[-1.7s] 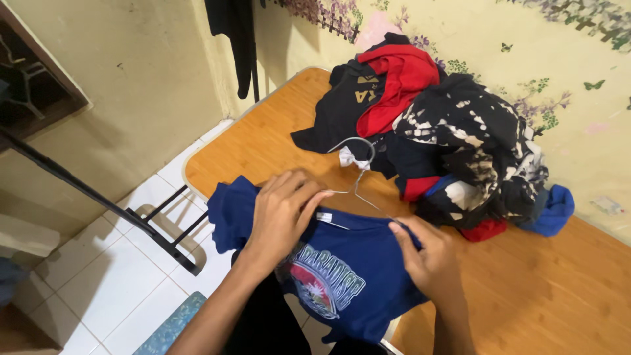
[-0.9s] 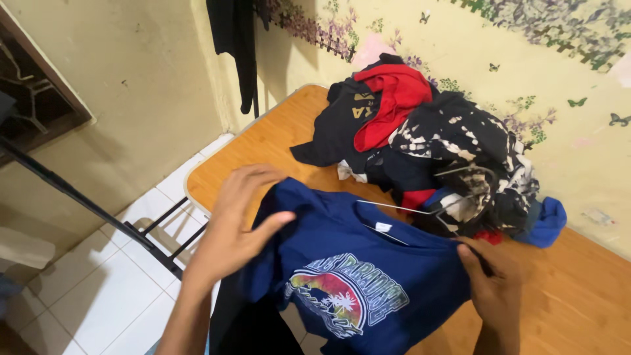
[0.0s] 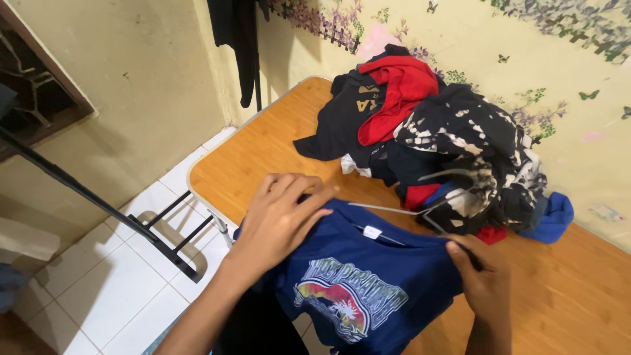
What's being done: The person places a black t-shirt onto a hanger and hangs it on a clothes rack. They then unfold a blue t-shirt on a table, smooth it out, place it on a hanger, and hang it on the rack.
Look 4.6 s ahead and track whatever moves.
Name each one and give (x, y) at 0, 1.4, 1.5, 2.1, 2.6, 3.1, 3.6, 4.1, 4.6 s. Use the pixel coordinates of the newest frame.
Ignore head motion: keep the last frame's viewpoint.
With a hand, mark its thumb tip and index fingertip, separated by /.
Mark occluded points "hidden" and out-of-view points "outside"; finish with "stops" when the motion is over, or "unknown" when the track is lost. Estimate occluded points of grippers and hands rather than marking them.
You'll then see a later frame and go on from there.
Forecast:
navy blue printed t-shirt: (355, 278) (347, 277) (344, 280) (368, 268) (359, 263) (355, 276) (353, 277) (357, 277) (346, 273)
wire hanger: (420, 214) (332, 200) (341, 202) (440, 181) (411, 178) (353, 198) (376, 214) (347, 211) (332, 207)
left hand: (322, 217)/(323, 195) (322, 207)/(321, 201) (329, 207)/(328, 200) (301, 229)/(271, 208) (273, 196)/(243, 151) (358, 201)/(346, 206) (376, 214)/(367, 205) (351, 211)/(336, 216) (334, 208)/(322, 215)
right hand: (450, 246)/(444, 240) (448, 244)/(446, 233) (434, 253)/(437, 232) (499, 246)/(495, 237) (474, 248)/(465, 242) (453, 245)/(452, 236) (421, 235)/(427, 231) (438, 238)/(459, 239) (415, 251)/(418, 252)

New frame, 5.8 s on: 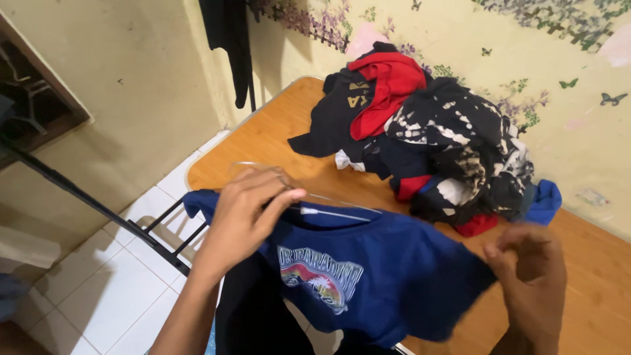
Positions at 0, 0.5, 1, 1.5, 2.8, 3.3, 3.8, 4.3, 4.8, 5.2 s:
navy blue printed t-shirt: (340, 268) (334, 274) (350, 284) (344, 283) (351, 275) (329, 254) (336, 272) (333, 258) (338, 247) (325, 231)
wire hanger: (300, 193) (346, 201) (388, 219) (372, 208) (396, 211) (405, 191) (406, 210) (370, 179) (368, 165) (332, 122)
left hand: (301, 196)/(287, 198) (303, 220)/(291, 193) (276, 212)/(274, 207) (305, 216)/(297, 206) (278, 226)/(269, 214) (224, 164)/(207, 163) (283, 206)/(273, 193) (280, 191)/(268, 186) (262, 175)/(244, 170) (214, 151)/(188, 151)
right hand: (489, 252)/(509, 247) (406, 232)/(403, 231) (444, 251)/(436, 248) (434, 247)/(429, 236) (435, 231)/(433, 227) (446, 220)/(441, 216) (439, 237)/(435, 236) (433, 237)/(434, 221) (440, 234)/(442, 219) (394, 253)/(395, 238)

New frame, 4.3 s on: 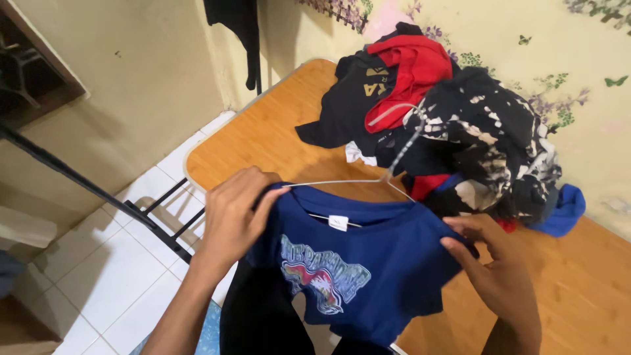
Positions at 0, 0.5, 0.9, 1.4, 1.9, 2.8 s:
navy blue printed t-shirt: (340, 264) (346, 252) (332, 234) (345, 245) (327, 262) (307, 136)
wire hanger: (385, 180) (383, 165) (350, 118) (335, 124) (393, 180) (411, 50)
left hand: (287, 190)/(274, 184) (269, 173)/(248, 167) (216, 144)/(186, 144) (214, 160)/(182, 158) (269, 186)/(243, 176) (240, 143)/(236, 132)
right hand: (448, 245)/(451, 229) (454, 241)/(457, 225) (402, 256)/(403, 239) (518, 256)/(543, 238) (423, 205)/(425, 199) (437, 86)/(431, 85)

